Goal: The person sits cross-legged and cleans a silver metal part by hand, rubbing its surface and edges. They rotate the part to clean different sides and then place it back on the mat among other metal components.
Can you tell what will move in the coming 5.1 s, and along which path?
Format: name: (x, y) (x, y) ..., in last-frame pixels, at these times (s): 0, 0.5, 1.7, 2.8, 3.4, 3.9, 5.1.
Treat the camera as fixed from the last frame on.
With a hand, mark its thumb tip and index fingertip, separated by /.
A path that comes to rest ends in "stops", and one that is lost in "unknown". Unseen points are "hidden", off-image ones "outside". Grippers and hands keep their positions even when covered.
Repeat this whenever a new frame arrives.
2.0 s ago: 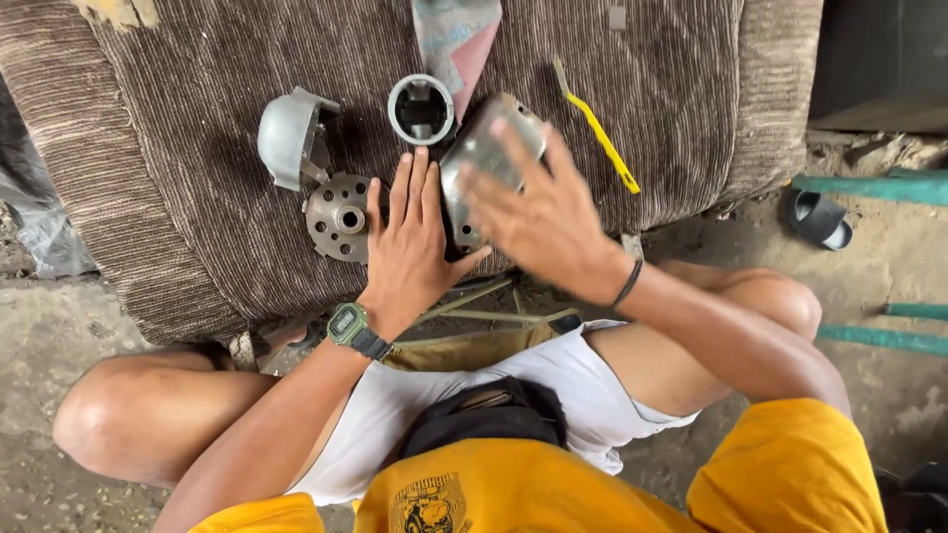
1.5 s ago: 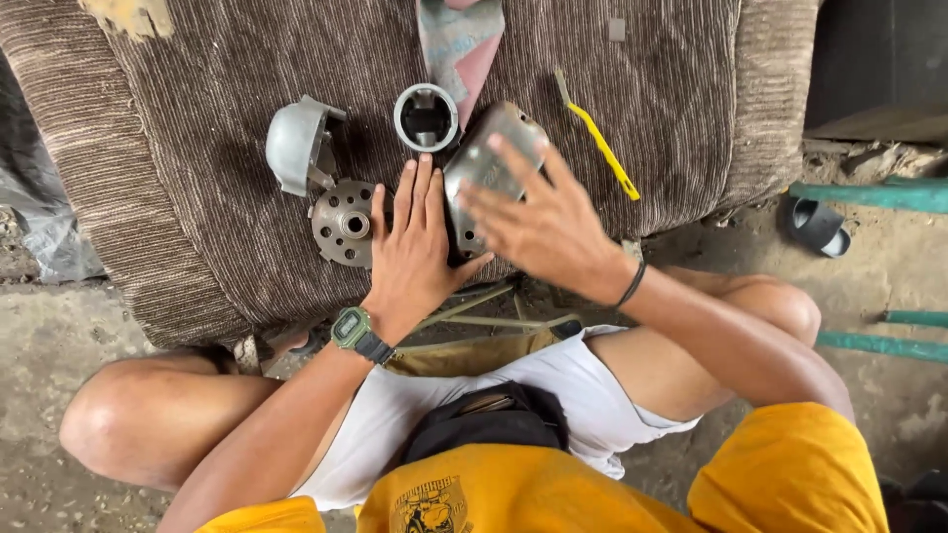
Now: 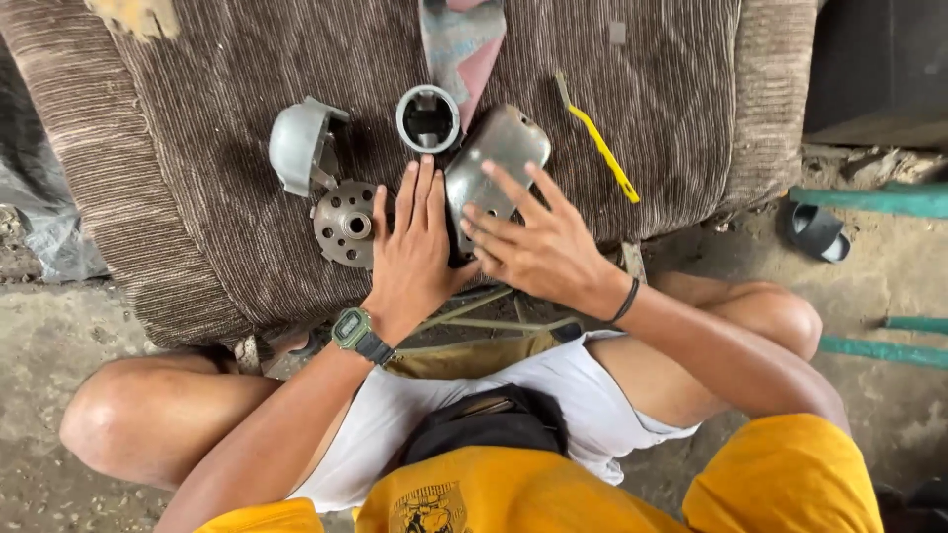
right hand: (470, 245)/(467, 228) (502, 191)/(495, 156) (538, 191)/(521, 154) (574, 194)/(537, 153) (567, 183)/(530, 150) (515, 229)/(506, 201) (523, 219)/(511, 165)

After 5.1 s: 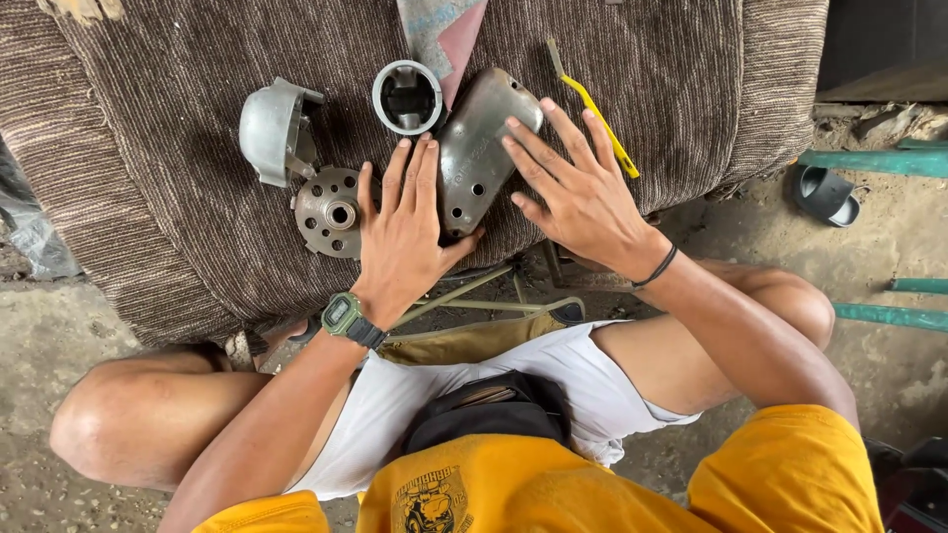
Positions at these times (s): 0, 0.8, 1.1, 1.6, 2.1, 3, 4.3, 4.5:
oblong silver metal cover with holes: (483, 151) (484, 146) (484, 150) (491, 148) (489, 141) (484, 138) (473, 187) (475, 188)
left hand: (480, 231)/(432, 144) (481, 221)/(426, 139) (471, 221)/(434, 146) (478, 214)/(451, 143) (456, 194)/(442, 135) (473, 214)/(449, 124) (477, 206)/(460, 141) (475, 198)/(460, 145)
right hand: (516, 195)/(502, 137) (514, 213)/(506, 149) (502, 230)/(499, 145) (492, 226)/(485, 143) (513, 197)/(499, 136) (497, 195)/(482, 119) (507, 162)/(472, 150) (487, 218)/(446, 203)

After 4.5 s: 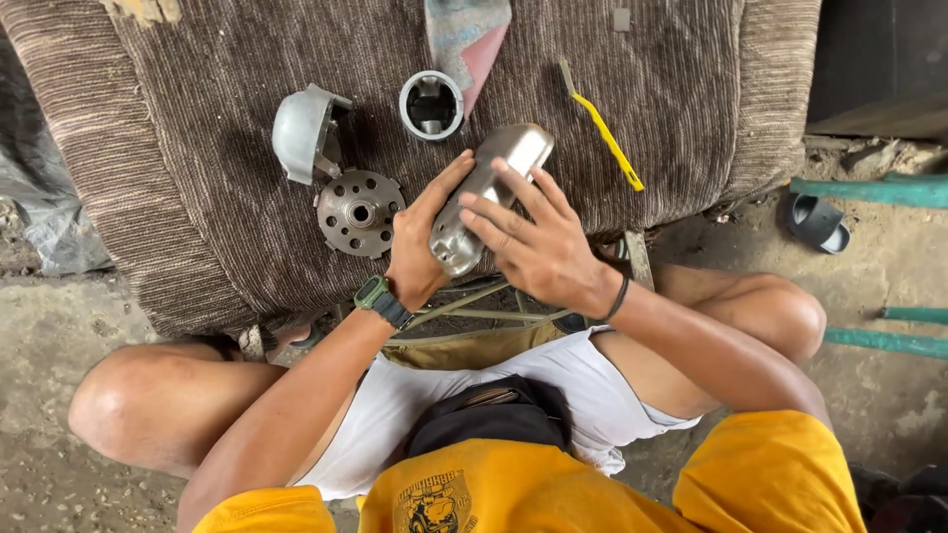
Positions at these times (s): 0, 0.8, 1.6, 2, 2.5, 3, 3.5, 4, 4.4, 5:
right hand: (494, 228)/(457, 212) (491, 268)/(472, 213) (496, 244)/(472, 188) (485, 261)/(461, 205) (488, 263)/(465, 200) (491, 268)/(465, 210) (490, 257)/(468, 199) (489, 258)/(463, 204) (493, 245)/(473, 188) (491, 254)/(465, 200)

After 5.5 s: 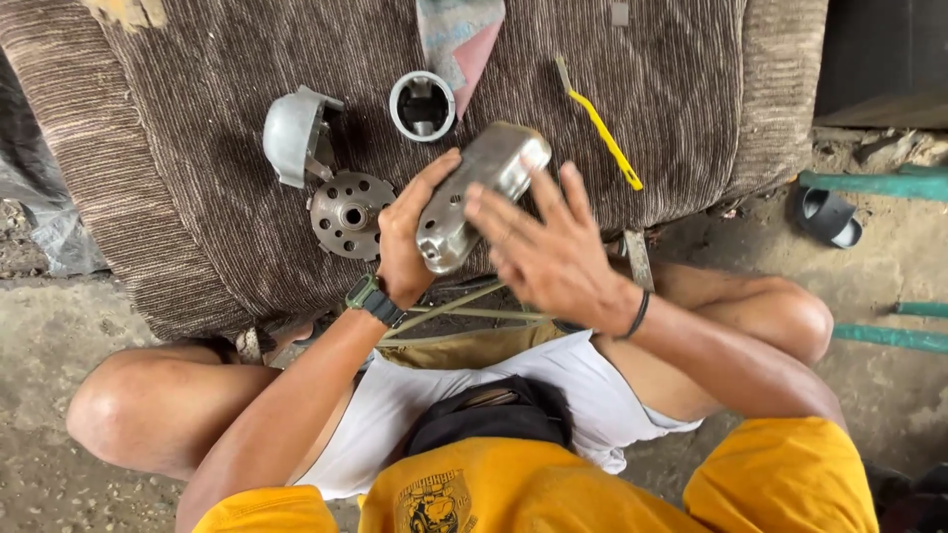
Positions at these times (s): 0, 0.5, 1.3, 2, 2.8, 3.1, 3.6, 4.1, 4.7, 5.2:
oblong silver metal cover with holes: (480, 195) (481, 197) (482, 195) (493, 196) (485, 181) (484, 179) (485, 172) (484, 177) (491, 167) (503, 167)
left hand: (474, 202)/(459, 156) (469, 199)/(462, 156) (470, 197)/(463, 154) (514, 287)/(466, 158) (496, 259)/(461, 158) (489, 252)/(457, 156) (470, 227)/(448, 162) (470, 234)/(452, 156) (514, 223)/(455, 146) (532, 217)/(465, 147)
right hand: (496, 249)/(468, 199) (507, 238)/(480, 191) (520, 209)/(493, 172) (520, 195)/(501, 157) (521, 216)/(488, 172) (540, 182)/(510, 135) (521, 197)/(486, 168) (543, 163)/(508, 134) (541, 178)/(506, 137) (525, 148)/(514, 138)

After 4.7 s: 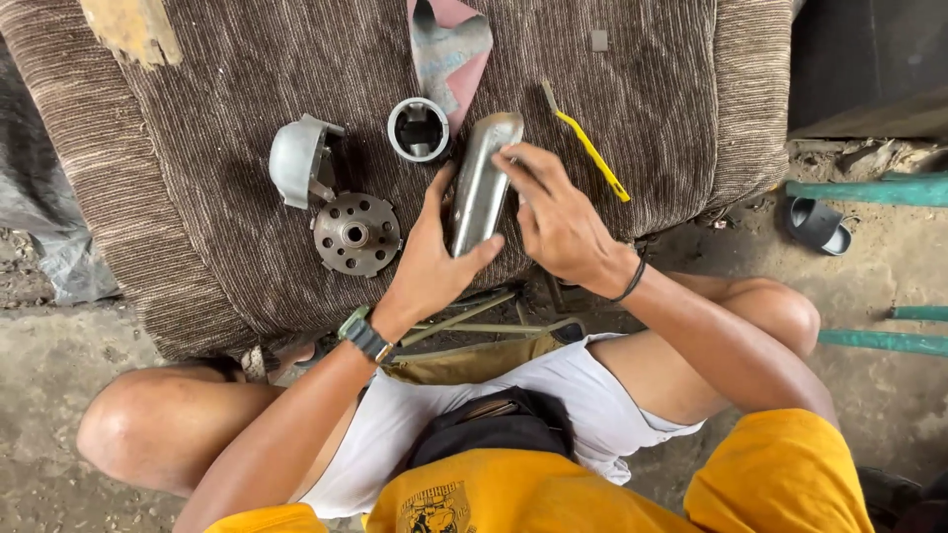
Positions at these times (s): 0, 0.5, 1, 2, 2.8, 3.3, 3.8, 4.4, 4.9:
left hand: (506, 237)/(449, 165) (524, 230)/(459, 165) (538, 245)/(449, 139) (506, 235)/(440, 148) (502, 231)/(439, 144) (506, 229)/(440, 144) (508, 238)/(444, 146) stops
right hand: (531, 193)/(497, 155) (514, 165)/(504, 156) (510, 199)/(508, 200) (495, 210)/(498, 222) (486, 218)/(488, 213) (496, 209)/(501, 215) (496, 221)/(501, 231) (498, 215)/(502, 226) (487, 232)/(498, 225)

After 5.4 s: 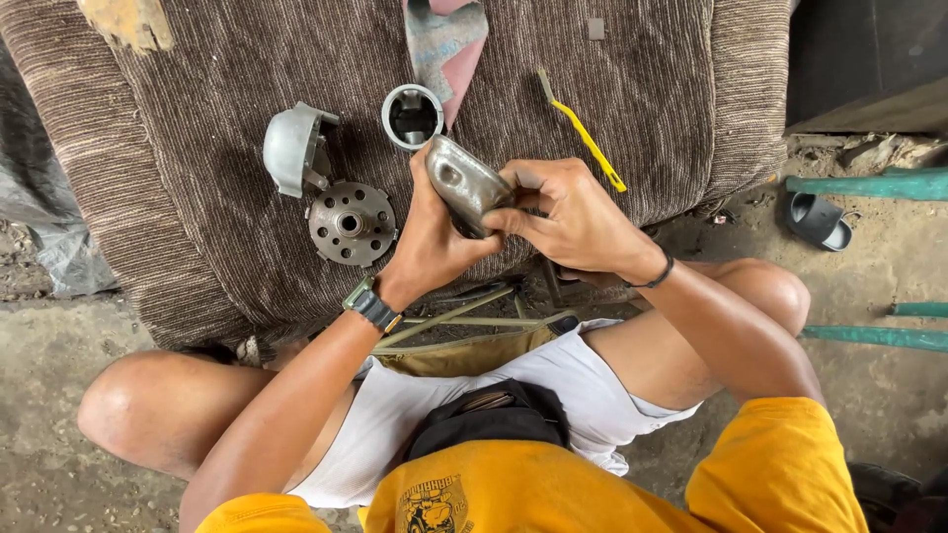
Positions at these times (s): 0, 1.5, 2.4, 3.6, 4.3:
right hand: (487, 214)/(496, 220) (493, 226)/(508, 231) (488, 212)/(502, 229) (483, 238)/(503, 216) (483, 224)/(504, 220)

